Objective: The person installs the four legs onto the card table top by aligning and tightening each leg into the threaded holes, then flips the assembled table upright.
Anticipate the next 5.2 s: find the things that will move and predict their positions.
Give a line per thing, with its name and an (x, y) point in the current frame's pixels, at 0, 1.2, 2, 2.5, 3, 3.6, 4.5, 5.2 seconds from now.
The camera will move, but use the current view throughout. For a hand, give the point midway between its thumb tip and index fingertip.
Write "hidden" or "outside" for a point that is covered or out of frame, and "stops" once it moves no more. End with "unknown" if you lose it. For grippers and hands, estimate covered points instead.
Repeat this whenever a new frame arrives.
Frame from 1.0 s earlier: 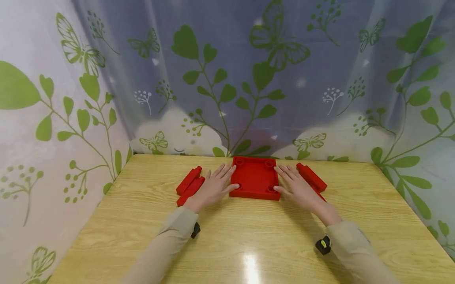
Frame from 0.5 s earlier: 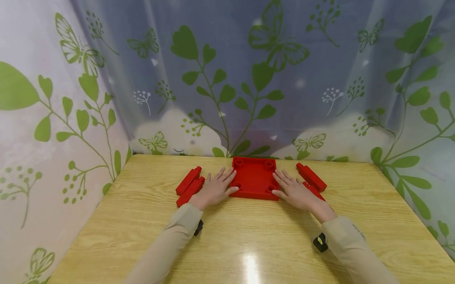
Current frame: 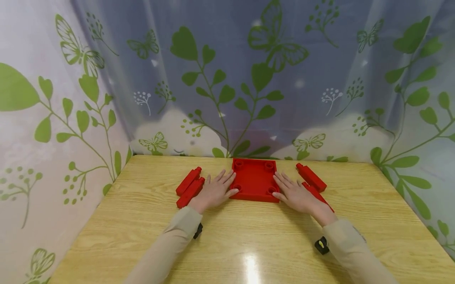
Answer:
red square table top: (255, 180) (255, 192) (256, 203) (256, 207) stops
right hand: (271, 183) (274, 196) (276, 207) stops

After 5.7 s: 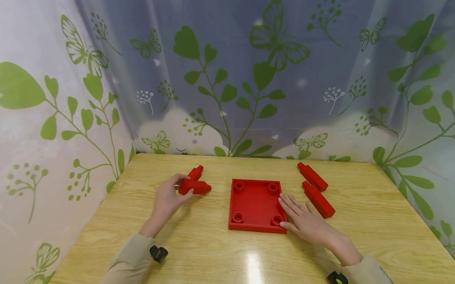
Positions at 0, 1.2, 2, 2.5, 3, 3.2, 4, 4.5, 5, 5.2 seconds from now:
red table leg: (194, 188) (238, 171) (271, 171) (275, 173) stops
left hand: (194, 183) (240, 163) (273, 161) (278, 164) (280, 167) stops

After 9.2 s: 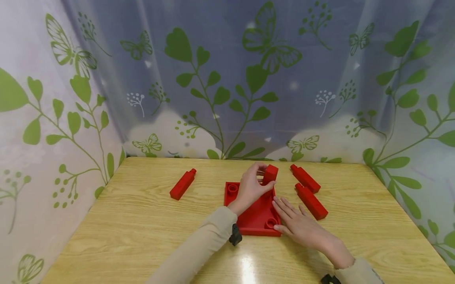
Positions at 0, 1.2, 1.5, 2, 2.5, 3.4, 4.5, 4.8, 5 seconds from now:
red table leg: (183, 184) (183, 184) (183, 184) (183, 184) (183, 184) (184, 181) (183, 182) (183, 175) (184, 173)
left hand: (269, 172) (270, 172) (269, 173) (267, 172) (243, 172) (194, 174) (181, 182) (182, 173) (185, 168)

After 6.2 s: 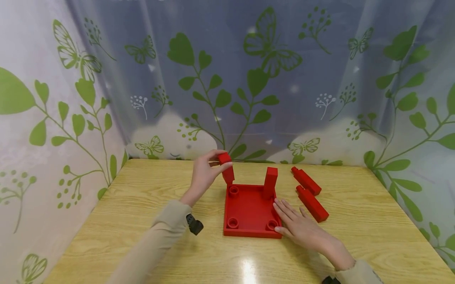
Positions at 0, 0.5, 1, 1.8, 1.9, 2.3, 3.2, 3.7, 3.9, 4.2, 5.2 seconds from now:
red table leg: (227, 169) (233, 177) stops
left hand: (230, 158) (237, 165) (240, 166) (238, 167) (238, 167) (234, 168) stops

